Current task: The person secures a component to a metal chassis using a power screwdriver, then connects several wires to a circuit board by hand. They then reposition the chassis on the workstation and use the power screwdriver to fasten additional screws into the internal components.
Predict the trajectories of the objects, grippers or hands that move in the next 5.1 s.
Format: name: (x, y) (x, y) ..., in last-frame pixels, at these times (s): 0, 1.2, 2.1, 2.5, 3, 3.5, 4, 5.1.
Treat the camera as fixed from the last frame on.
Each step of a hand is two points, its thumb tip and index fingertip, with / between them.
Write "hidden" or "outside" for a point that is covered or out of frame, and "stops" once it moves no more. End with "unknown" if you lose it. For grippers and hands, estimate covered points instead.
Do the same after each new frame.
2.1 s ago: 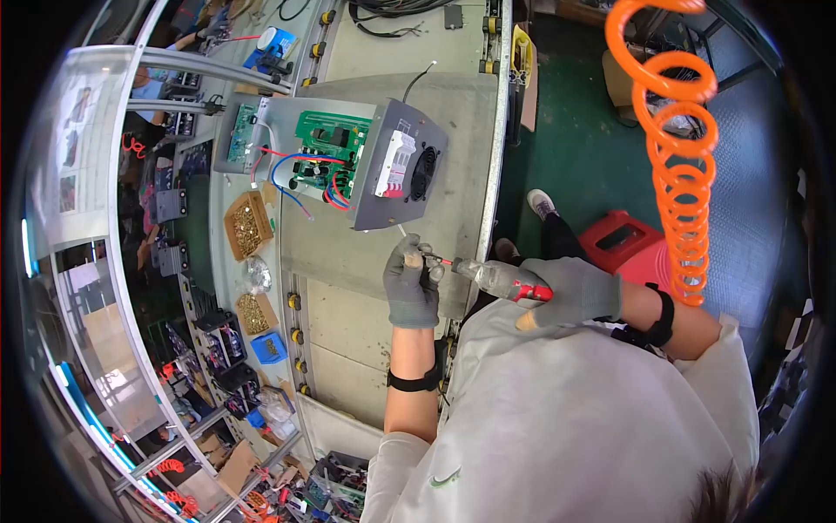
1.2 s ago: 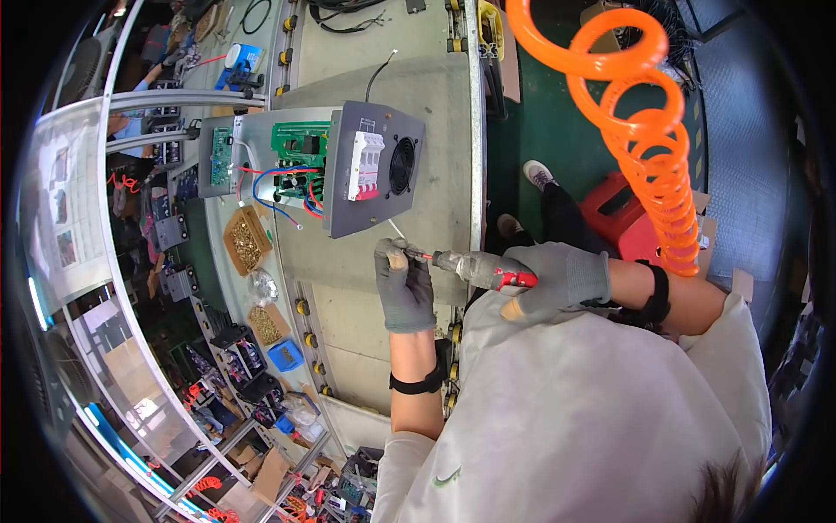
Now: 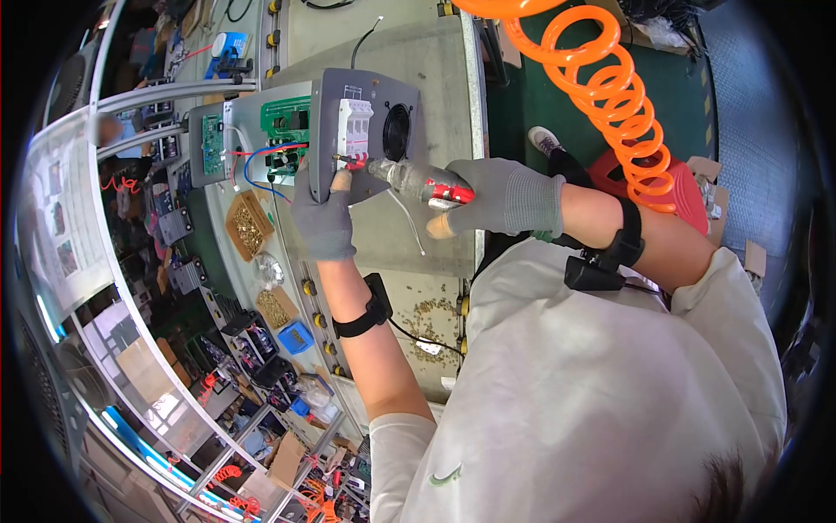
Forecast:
grey metal chassis with circuit boards: (303, 137) (303, 140) (291, 133) (289, 135) (289, 140) (290, 136) (275, 144) (305, 133)
red and silver power screwdriver: (421, 182) (413, 172) (570, 51) (499, 1) (482, 19) hidden hidden hidden
black wire with white connector: (362, 41) (362, 41) (362, 41) (362, 41) (362, 41) (362, 41) hidden (317, 101)
light grey wire with white connector: (410, 220) (410, 220) hidden hidden hidden hidden hidden (299, 221)
left hand: (345, 172)/(318, 154) (346, 174)/(314, 152) (344, 157)/(314, 157) (347, 160)/(330, 171) (348, 160)/(328, 165) (349, 154)/(337, 153) (260, 148)/(254, 149) (333, 210)/(330, 207)
right hand: (434, 235)/(461, 205) (429, 221)/(458, 177) (595, 73)/(592, 57) (511, 10)/(512, 4) (495, 27)/(485, 15) (308, 41)/(312, 55) (274, 130)/(281, 128) (301, 114)/(308, 103)

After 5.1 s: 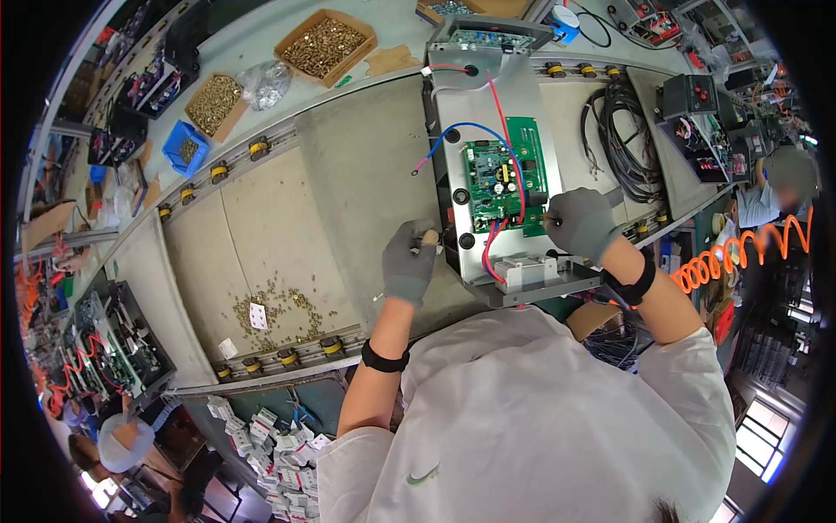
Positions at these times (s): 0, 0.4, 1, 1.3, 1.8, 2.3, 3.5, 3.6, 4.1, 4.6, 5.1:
grey metal chassis with circuit boards: (499, 170) (499, 170) (499, 170) (499, 170) (493, 177) (501, 190) (501, 197) stops
black wire with white connector: (555, 225) (553, 222) (556, 250) (558, 251) (601, 239) stops
light grey wire with white connector: (441, 231) (430, 239) (423, 242) (423, 245) (442, 278) (461, 311) (461, 311) (461, 311) (461, 311) (461, 311) (471, 286)
left hand: (431, 234)/(428, 224) (418, 245)/(416, 234) (414, 246)/(412, 237) (417, 243)/(414, 237) (422, 220)/(436, 235) (476, 258)/(462, 241) (465, 256)/(470, 251) (466, 268)/(472, 260) (460, 269)/(465, 267) (405, 288)/(398, 304) (464, 301)/(455, 286)
right hand: (549, 217)/(556, 219) (548, 221)/(558, 224) (547, 219)/(554, 218) (552, 226)/(555, 221) (502, 315)/(528, 302) (571, 311)/(576, 299) (491, 283)/(488, 272) (491, 283)/(489, 271) (492, 280)/(488, 265) (490, 285)/(484, 266) (484, 315)/(470, 305)

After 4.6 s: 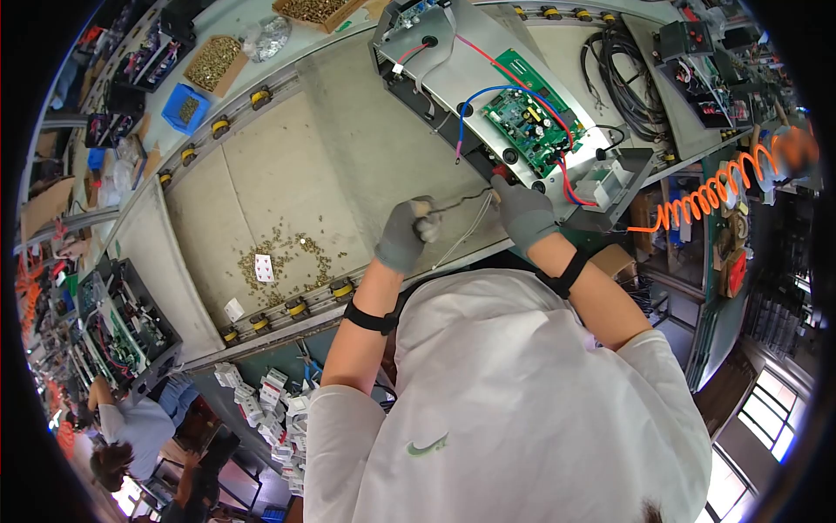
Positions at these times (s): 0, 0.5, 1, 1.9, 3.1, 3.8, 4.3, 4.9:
light grey wire with white connector: (468, 233) (488, 202) (443, 193) (462, 168) (495, 179) (494, 183) (483, 161) (497, 178)
left hand: (419, 201)/(413, 219) (480, 228)/(469, 215) (433, 200)/(436, 187) (462, 165)/(463, 158) (494, 171)/(497, 164) (506, 167)/(504, 153) (489, 163)/(487, 154) (503, 187)/(489, 187)
right hand: (507, 203)/(498, 183) (503, 233)/(488, 222) (464, 196)/(458, 183) (478, 210)/(474, 189) (540, 184)/(534, 163) (529, 162)/(528, 151) (519, 162)/(519, 154) (521, 154)/(520, 140)

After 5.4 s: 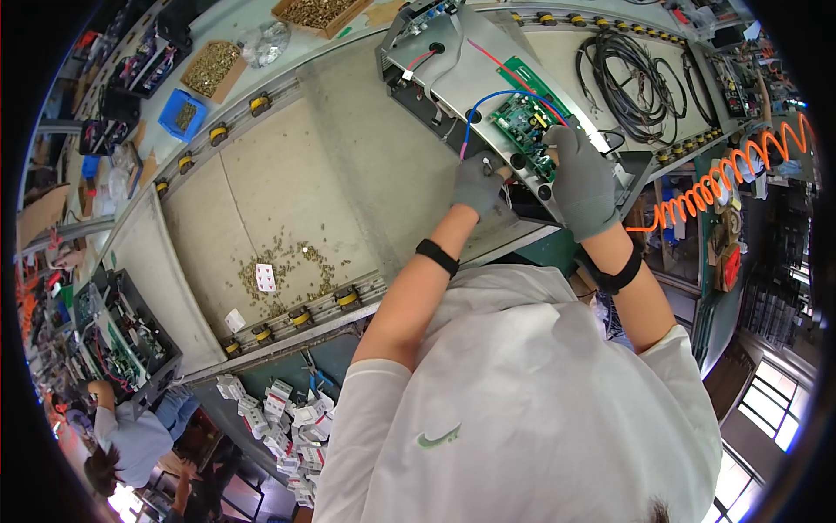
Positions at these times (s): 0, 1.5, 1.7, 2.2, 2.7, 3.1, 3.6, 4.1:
light grey wire with white connector: (506, 190) hidden hidden hidden hidden hidden hidden (527, 152)
left hand: (514, 175)/(501, 171) (502, 169)/(499, 159) (494, 168)/(493, 160) (507, 171)/(507, 164) (506, 174)/(510, 167) (509, 179)/(514, 172) (506, 179)/(510, 170) (495, 187)/(494, 177)
right hand: (558, 151)/(554, 137) (562, 160)/(555, 148) (560, 162)/(552, 148) (559, 159)/(549, 148) (544, 160)/(531, 153) (524, 175)/(521, 157) (522, 173)/(522, 165) (553, 151)/(551, 138)

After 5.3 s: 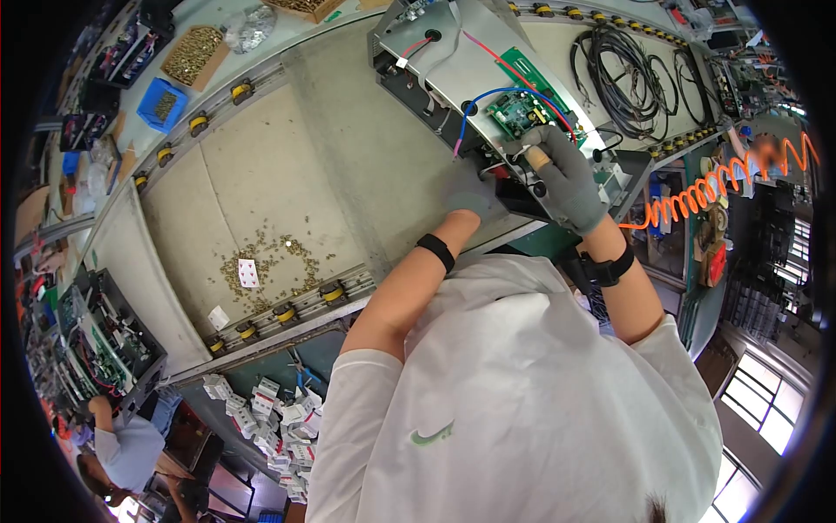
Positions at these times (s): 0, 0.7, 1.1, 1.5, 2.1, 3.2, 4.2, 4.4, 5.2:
light grey wire with white connector: (520, 152) (535, 148) (529, 138) (527, 141) (536, 145) (521, 172) hidden hidden hidden
left hand: (488, 172)/(477, 168) (489, 161)/(486, 147) (490, 159)/(489, 155) (485, 153)/(480, 161) (485, 171)/(485, 160) (495, 142)/(494, 148) (470, 138)/(459, 131) (492, 148)/(483, 132) (492, 94)/(498, 78)
right hand: (533, 152)/(527, 148) (573, 133)/(566, 126) (555, 127)/(548, 116) (549, 134)/(540, 129) (569, 136)/(565, 126) (621, 71)/(611, 56) (503, 80)/(498, 77) (523, 82)/(520, 80) (516, 78)/(511, 75)

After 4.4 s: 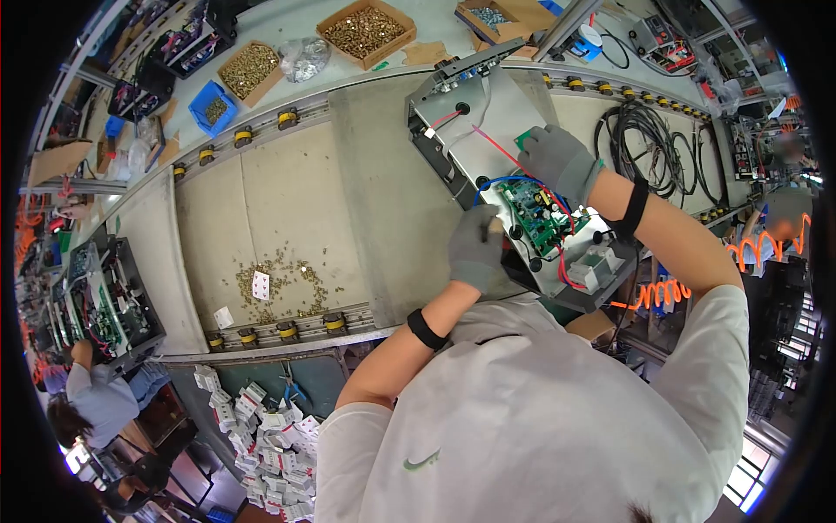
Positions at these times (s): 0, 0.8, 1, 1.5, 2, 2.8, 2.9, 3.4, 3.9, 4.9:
grey metal chassis with circuit boards: (516, 190) (527, 188) (530, 184) (543, 180) (552, 183) (551, 184) (550, 184) (562, 182) (539, 197) (517, 178)
left hand: (497, 223)/(492, 207) (506, 173)/(514, 157) (511, 170)/(514, 155) (509, 173)/(521, 163) (514, 175)/(526, 167) (524, 169)/(523, 160) (519, 169)/(518, 160) (541, 204)/(540, 191) (506, 214)/(504, 199) (435, 192)/(428, 181)
right hand: (536, 165)/(533, 162) (530, 161)/(526, 156) (562, 157)/(556, 144) (614, 214)/(619, 203) (625, 211)/(624, 208) (623, 211)/(623, 211) (624, 210)/(623, 210) (629, 210)/(625, 213) (581, 250)/(581, 235) (536, 245)/(532, 238)

